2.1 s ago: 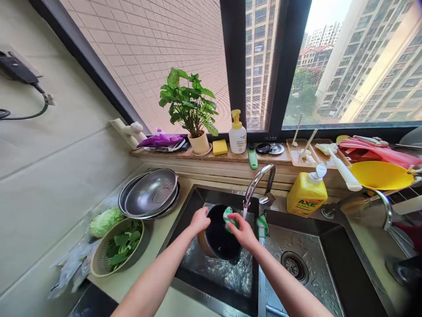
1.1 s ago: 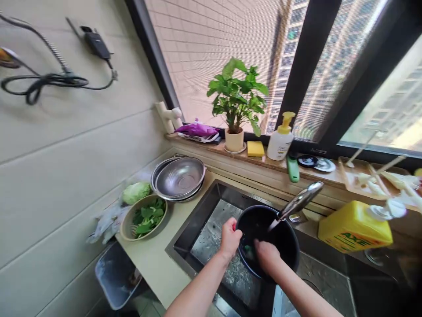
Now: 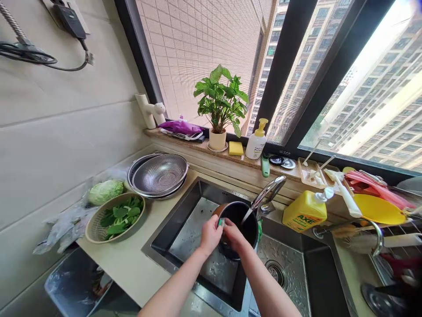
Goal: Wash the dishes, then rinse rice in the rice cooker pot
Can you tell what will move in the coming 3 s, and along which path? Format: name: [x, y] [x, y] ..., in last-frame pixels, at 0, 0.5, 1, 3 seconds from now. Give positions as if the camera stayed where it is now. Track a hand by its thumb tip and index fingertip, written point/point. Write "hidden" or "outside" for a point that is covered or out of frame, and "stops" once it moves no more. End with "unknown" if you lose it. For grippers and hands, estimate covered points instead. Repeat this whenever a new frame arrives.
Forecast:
gold rice cooker pot with black interior: [237, 229] [223, 223] [223, 228] [213, 211]
green and white striped dishcloth: [222, 222] [239, 232] [255, 245] [253, 235]
left hand: [219, 227]/[217, 229] [212, 222]/[211, 223] [213, 224]/[212, 226] [188, 220]/[188, 203]
right hand: [221, 222]/[221, 223] [242, 224]/[245, 226] [255, 243]/[257, 238] [228, 218]/[226, 214]

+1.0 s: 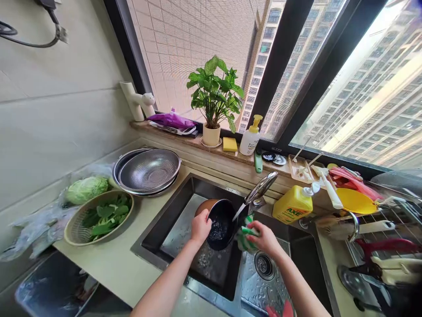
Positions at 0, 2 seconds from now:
gold rice cooker pot with black interior: [217, 223] [207, 207]
green and white striped dishcloth: [247, 238] [246, 229]
left hand: [206, 220]/[205, 221] [181, 217]/[181, 200]
right hand: [248, 236]/[250, 231] [222, 214]/[219, 209]

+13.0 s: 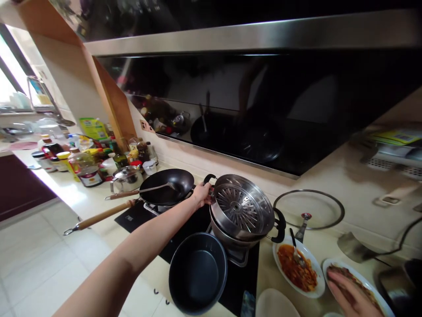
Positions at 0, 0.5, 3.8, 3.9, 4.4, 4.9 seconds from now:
steel steamer basket with black handles: [241, 206] [213, 177] hidden hidden hidden hidden
round perforated steel steamer plate: hidden [235, 222] outside outside outside outside
left hand: [213, 182]/[211, 183] [178, 175]/[179, 174] unknown
right hand: [320, 274]/[319, 269] [243, 216]/[241, 215] outside outside outside outside

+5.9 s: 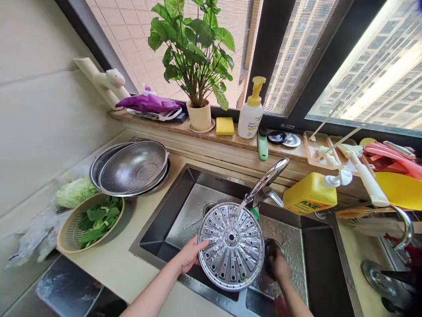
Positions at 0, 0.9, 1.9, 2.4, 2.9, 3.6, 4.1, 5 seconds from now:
round perforated steel steamer plate: [231, 245] [229, 252] [220, 236] [223, 242] [230, 239] [230, 238] [231, 236] [228, 240]
dark steel wool scrubber: [271, 255] [220, 219] [204, 207] [205, 206] [238, 201] [221, 218] [221, 206] [225, 204]
left hand: [211, 240]/[211, 238] [209, 247]/[213, 238] [205, 246]/[209, 234] [208, 252]/[212, 235] [216, 252]/[219, 233] [203, 224]/[216, 224] [201, 220]/[211, 215] [208, 223]/[207, 222]
right hand: [274, 254]/[273, 250] [226, 221]/[222, 212] [213, 210]/[207, 202] [214, 212]/[209, 207] [238, 202]/[234, 194] [223, 227]/[220, 216] [217, 222]/[212, 213] [228, 210]/[223, 204]

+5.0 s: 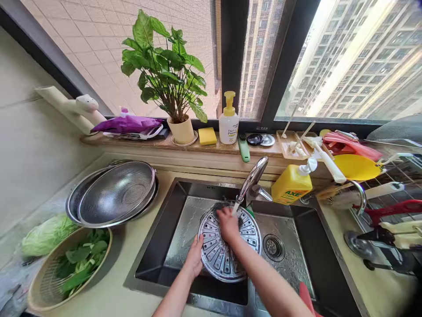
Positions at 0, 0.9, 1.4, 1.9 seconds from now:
round perforated steel steamer plate: [229, 243] [230, 241] [183, 238] [192, 289]
dark steel wool scrubber: [221, 210] [274, 241] stops
left hand: [207, 232]/[206, 231] [206, 226]/[206, 229] [162, 234]/[162, 231] outside
right hand: [224, 214]/[218, 210] [270, 202]/[271, 191] [258, 206]/[266, 194] [241, 293]/[224, 277]

